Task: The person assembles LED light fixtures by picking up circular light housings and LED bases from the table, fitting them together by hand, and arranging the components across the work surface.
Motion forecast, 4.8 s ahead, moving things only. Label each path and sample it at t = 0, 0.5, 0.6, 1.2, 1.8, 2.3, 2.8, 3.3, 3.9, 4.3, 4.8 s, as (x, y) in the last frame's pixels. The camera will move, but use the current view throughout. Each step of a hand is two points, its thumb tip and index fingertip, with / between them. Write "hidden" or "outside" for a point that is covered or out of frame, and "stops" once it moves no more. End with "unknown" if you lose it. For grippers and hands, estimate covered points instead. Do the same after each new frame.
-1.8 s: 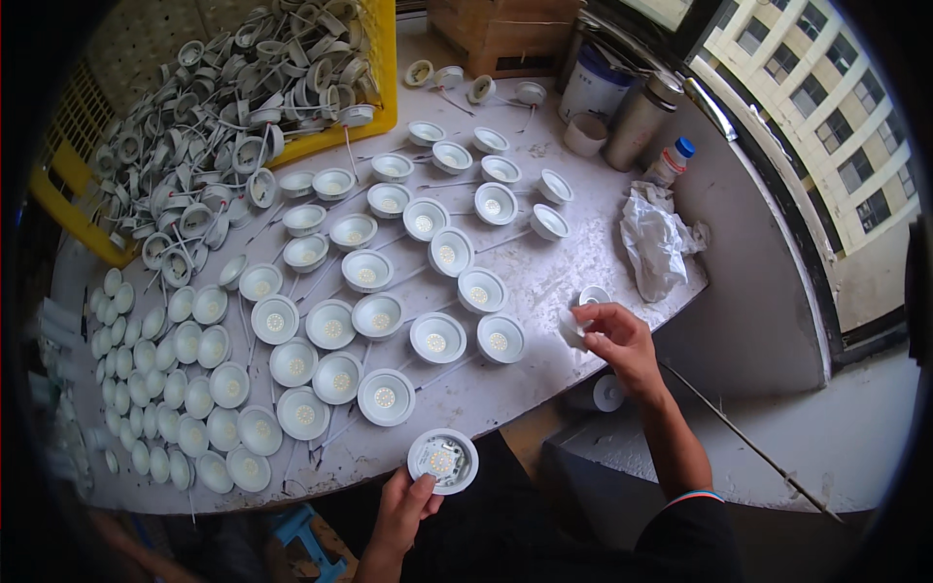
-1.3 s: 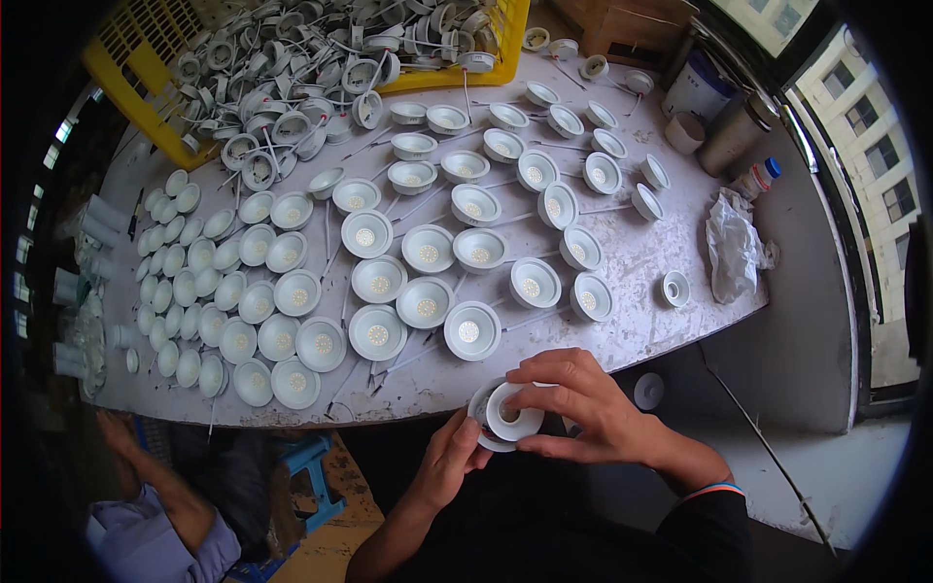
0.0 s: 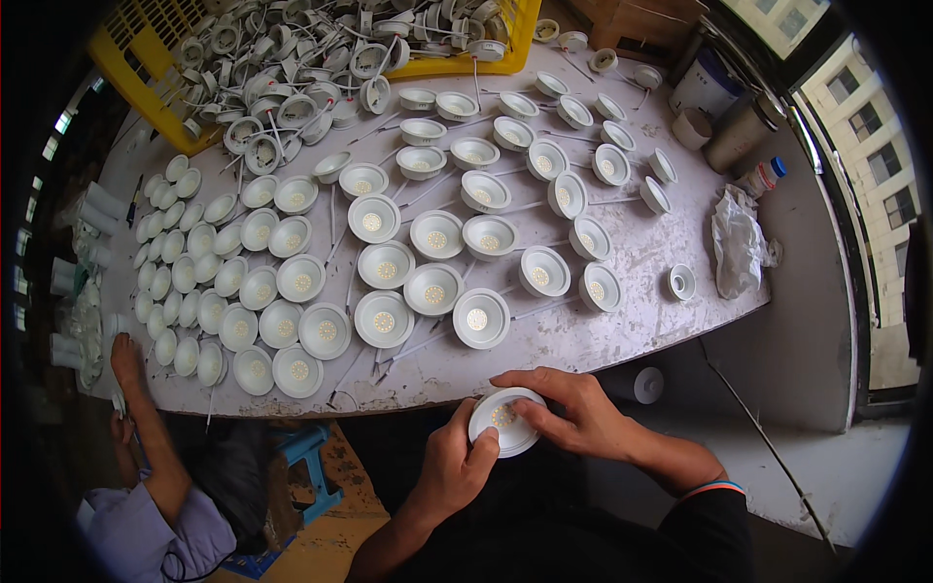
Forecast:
white LED housing with wire: (506, 421) (498, 416) (499, 416) (665, 288) (672, 235) stops
white LED housing with wire: (602, 61) (602, 61) (602, 61) (602, 61) (602, 61) (602, 61) (637, 67) (617, 232) (456, 466) (486, 426) (519, 411)
white reflector cup: (506, 420) (499, 416) (501, 416) (672, 288) (674, 232) hidden hidden hidden hidden (671, 233) (671, 233)
left hand: (490, 430)/(492, 415) (469, 417)/(487, 408) (473, 417)/(487, 407) (509, 379)/(505, 340) (505, 372)/(508, 361) (501, 398)/(503, 393) (529, 393)/(523, 381) (538, 392)/(504, 342) (456, 443)/(487, 421) (478, 437)/(484, 420) (502, 425)/(501, 411)
right hand: (521, 407)/(501, 378) (519, 419)/(509, 357) (519, 437)/(509, 358) (638, 329)/(656, 261) (656, 249)/(679, 217) (609, 84)/(615, 71) (645, 81)/(648, 80) (658, 266)/(638, 251) (481, 408)/(463, 388) (503, 400)/(493, 380) (566, 369)/(557, 352)

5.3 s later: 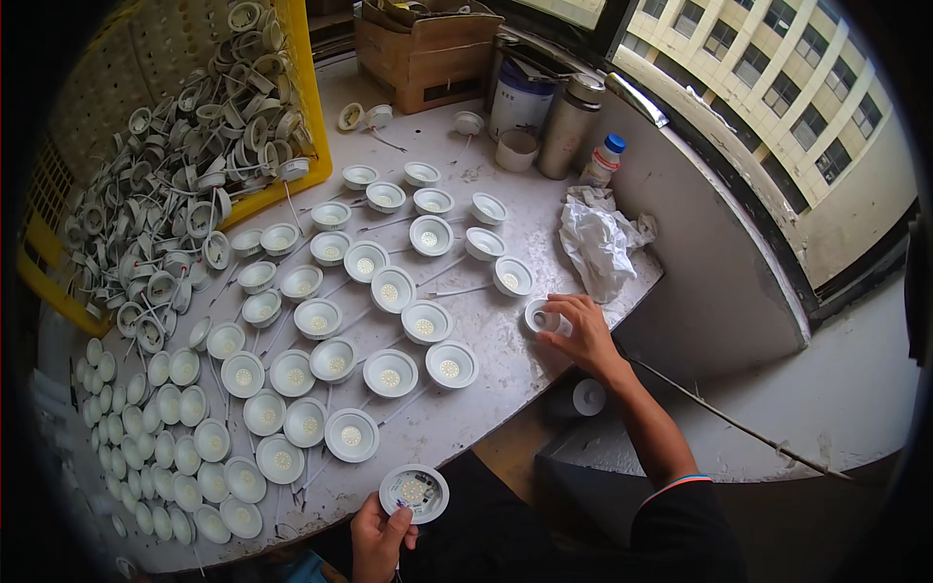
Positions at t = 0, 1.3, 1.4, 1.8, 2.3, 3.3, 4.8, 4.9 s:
white LED housing with wire: (414, 494) (400, 502) (398, 503) (387, 503) (372, 494) (365, 511) (293, 523) (301, 526)
white reflector cup: (544, 316) (406, 499) (405, 499) (394, 500) (408, 487) hidden (322, 460) (308, 481)
left hand: (407, 507)/(412, 498) (394, 515)/(405, 497) (392, 515)/(402, 497) (389, 515)/(394, 496) (383, 513)/(371, 488) (364, 523)/(368, 505) (293, 527)/(316, 527) (302, 530)/(324, 526)
right hand: (544, 337)/(547, 309) (442, 519)/(409, 491) (443, 518)/(410, 493) (435, 511)/(404, 483) (433, 505)/(422, 492) (427, 521)/(384, 505) (332, 470)/(321, 464) (308, 482)/(289, 472)

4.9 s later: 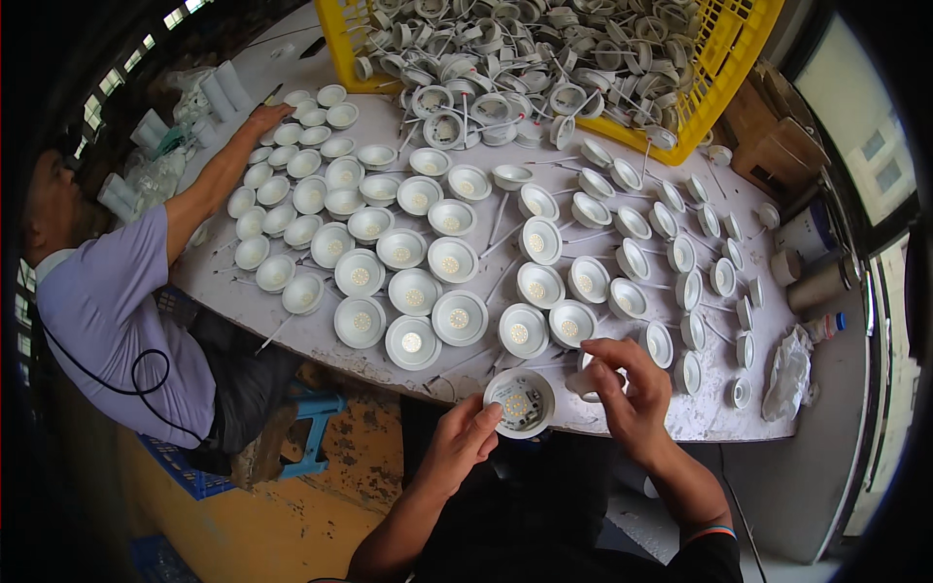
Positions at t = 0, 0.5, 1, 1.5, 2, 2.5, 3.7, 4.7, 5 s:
white LED housing with wire: (519, 402) (545, 417) (556, 428) (556, 435) (554, 434) (557, 433) (561, 431) (754, 332) (795, 276)
white reflector cup: (595, 373) (549, 406) (559, 426) (559, 433) (557, 432) (560, 431) (565, 429) (764, 332) (799, 275)
left hand: (494, 404)/(505, 414) (521, 423)/(529, 414) (538, 434)/(539, 421) (543, 441)/(544, 419) (545, 440)/(547, 409) (548, 437)/(549, 405) (547, 431)/(550, 414) (598, 393)/(597, 368) (562, 410)/(565, 402)
right hand: (588, 374)/(580, 353) (561, 421)/(564, 374) (577, 416)/(563, 382) (571, 429)/(560, 392) (574, 421)/(558, 380) (580, 424)/(563, 400) (590, 429)/(585, 392) (720, 365)/(750, 307) (773, 283)/(791, 276)

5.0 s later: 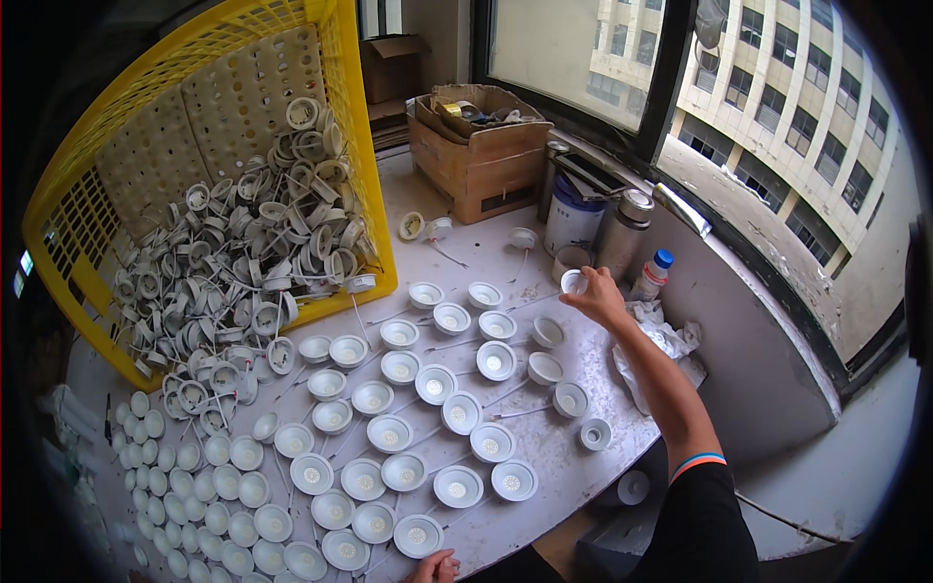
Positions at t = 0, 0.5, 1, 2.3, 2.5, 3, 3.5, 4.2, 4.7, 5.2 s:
white LED housing with wire: (574, 281) (546, 304) stops
white LED housing with wire: (522, 239) (522, 239) (542, 239) outside outside outside outside outside outside outside
white reflector cup: (574, 281) (546, 304) hidden (549, 303) stops
white reflector cup: hidden hidden hidden (572, 466) (572, 466) (572, 466) (592, 441) (596, 431) (547, 494) outside
left hand: (446, 559)/(446, 549) (457, 575)/(454, 569) (469, 562)/(463, 557) outside outside outside outside outside outside outside
right hand: (562, 301)/(581, 270) (546, 286)/(551, 270) (540, 249)/(540, 238) outside outside outside (589, 442)/(590, 428) (595, 444)/(598, 423) (566, 505)/(563, 479) outside

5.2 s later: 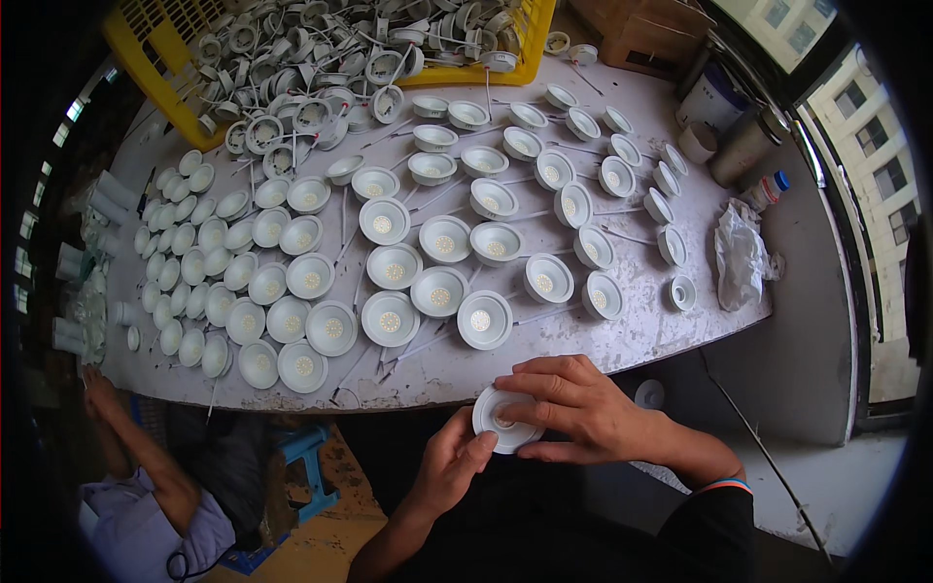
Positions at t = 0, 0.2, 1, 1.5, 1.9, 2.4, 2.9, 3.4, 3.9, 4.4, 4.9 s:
white LED housing with wire: (507, 418) (509, 418) (510, 420) (503, 420) (519, 399) (499, 396) (467, 420) (515, 386) (669, 111) (646, 120) (646, 120)
white reflector cup: (509, 417) (508, 417) (509, 418) (502, 418) (513, 403) (492, 402) (464, 419) (518, 386) (670, 109) (647, 118) (647, 118)
left hand: (490, 433)/(499, 418) (488, 436)/(496, 422) (493, 432)/(491, 413) (485, 428)/(484, 414) (500, 408)/(492, 389) (481, 404)/(473, 387) (423, 412)/(462, 411) (461, 385)/(489, 391) (487, 392)/(486, 388) (495, 390)/(489, 391) (527, 426)/(519, 435)
right hand: (531, 446)/(511, 409) (529, 433)/(525, 390) (521, 409)/(504, 376) (518, 407)/(499, 375) (527, 388)/(511, 365) (501, 385)/(487, 364) (494, 425)/(486, 359) (536, 416)/(501, 338) (656, 115)/(671, 99) (635, 137)/(637, 115) (605, 99)/(610, 98)

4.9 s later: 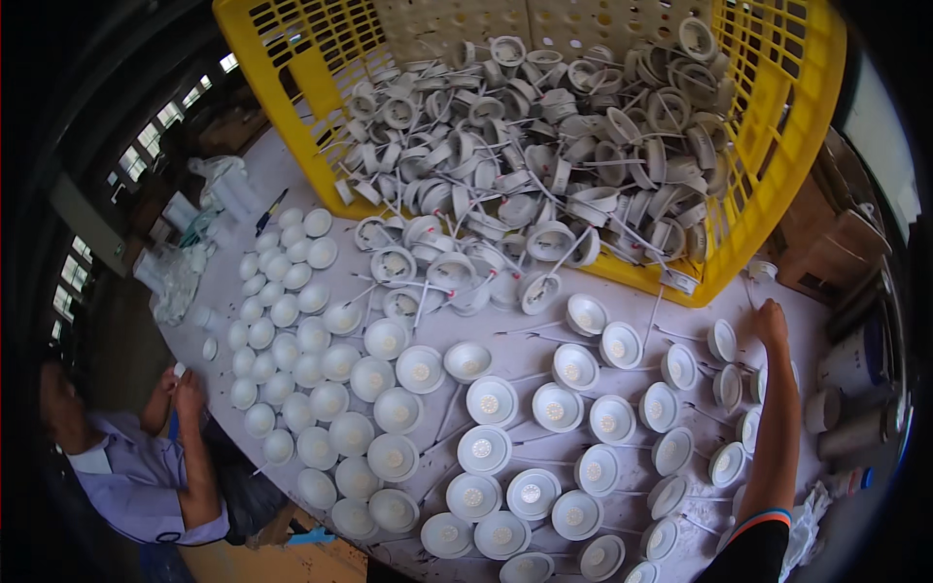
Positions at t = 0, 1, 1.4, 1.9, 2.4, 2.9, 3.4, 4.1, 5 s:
white LED housing with wire: (762, 271) (431, 578) outside outside outside outside outside outside outside
white reflector cup: (710, 579) (710, 579) (710, 579) (710, 579) (710, 579) (710, 579) (710, 579) (710, 571) outside
left hand: outside outside outside outside outside outside (439, 579)/(443, 579) outside outside
right hand: (761, 311)/(765, 309) outside outside outside outside outside outside (693, 577)/(716, 563) outside

